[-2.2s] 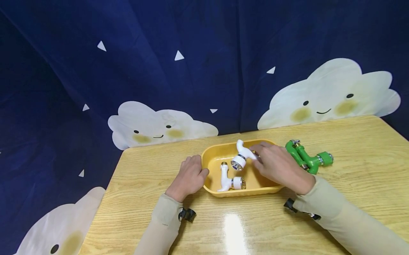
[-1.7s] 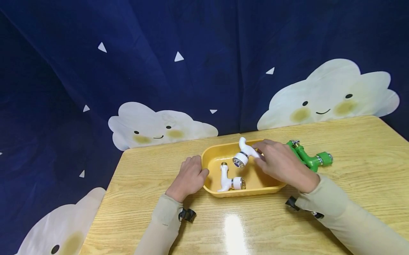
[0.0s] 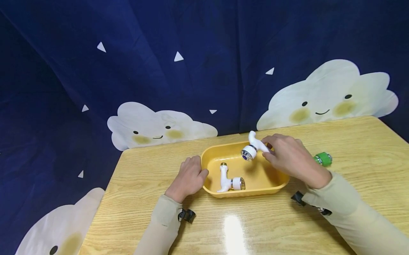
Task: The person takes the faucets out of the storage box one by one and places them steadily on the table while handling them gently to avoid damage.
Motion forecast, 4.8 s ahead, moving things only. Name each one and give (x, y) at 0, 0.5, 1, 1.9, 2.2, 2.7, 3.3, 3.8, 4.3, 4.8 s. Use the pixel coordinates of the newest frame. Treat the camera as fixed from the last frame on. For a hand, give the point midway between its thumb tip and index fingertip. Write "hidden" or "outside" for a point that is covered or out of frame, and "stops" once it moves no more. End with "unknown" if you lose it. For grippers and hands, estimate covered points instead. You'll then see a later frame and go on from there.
white plastic faucet: (255, 145) (259, 141) (266, 137) (272, 133) (274, 132) (278, 130) (286, 126) (283, 126) (285, 131) (293, 132)
right hand: (264, 149) (268, 146) (275, 141) (279, 138) (281, 137) (286, 135) (294, 133) (291, 133) (294, 135) (301, 136)

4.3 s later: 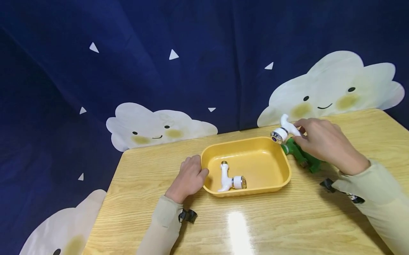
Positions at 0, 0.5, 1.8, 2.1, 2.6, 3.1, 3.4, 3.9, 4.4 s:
white plastic faucet: (286, 127) (294, 128) (302, 128) (305, 128) (308, 128) (313, 128) (315, 129) (318, 130) (319, 131)
right hand: (295, 131) (303, 132) (312, 134) (315, 135) (320, 134) (324, 134) (327, 136) (331, 137) (333, 139)

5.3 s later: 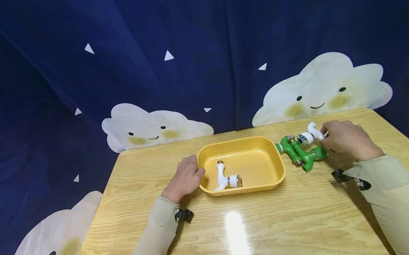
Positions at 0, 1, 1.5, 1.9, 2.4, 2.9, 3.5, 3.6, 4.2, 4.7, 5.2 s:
white plastic faucet: (313, 132) (316, 138) (317, 139) (317, 140) (317, 141) stops
right hand: (325, 140) (331, 145) (331, 146) (329, 147) (330, 145) (328, 140) (324, 137) (323, 137) (318, 138) (313, 137) (308, 135)

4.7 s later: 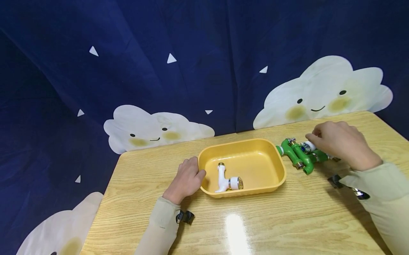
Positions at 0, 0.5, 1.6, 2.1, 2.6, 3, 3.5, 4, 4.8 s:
right hand: (313, 140) (308, 138) (297, 139) (290, 141) (283, 144) (279, 147) (272, 153) (266, 158) (249, 164)

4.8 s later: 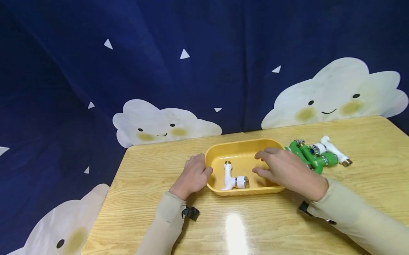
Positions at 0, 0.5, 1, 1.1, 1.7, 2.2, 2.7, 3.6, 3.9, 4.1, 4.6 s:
right hand: (257, 164) (250, 170) (244, 174) (243, 175) (239, 180) (238, 184) (239, 183) stops

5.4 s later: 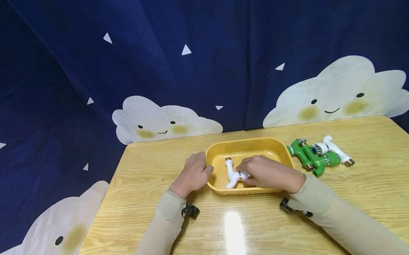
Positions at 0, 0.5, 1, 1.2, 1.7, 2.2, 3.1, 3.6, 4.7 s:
white plastic faucet: (234, 176) (235, 176) (236, 176) (236, 176) (236, 175) (238, 173) (240, 171) (241, 169) (247, 161)
right hand: (243, 178) (245, 177) (246, 178) (246, 178) (248, 178) (246, 174) (247, 171) (250, 169) (256, 162)

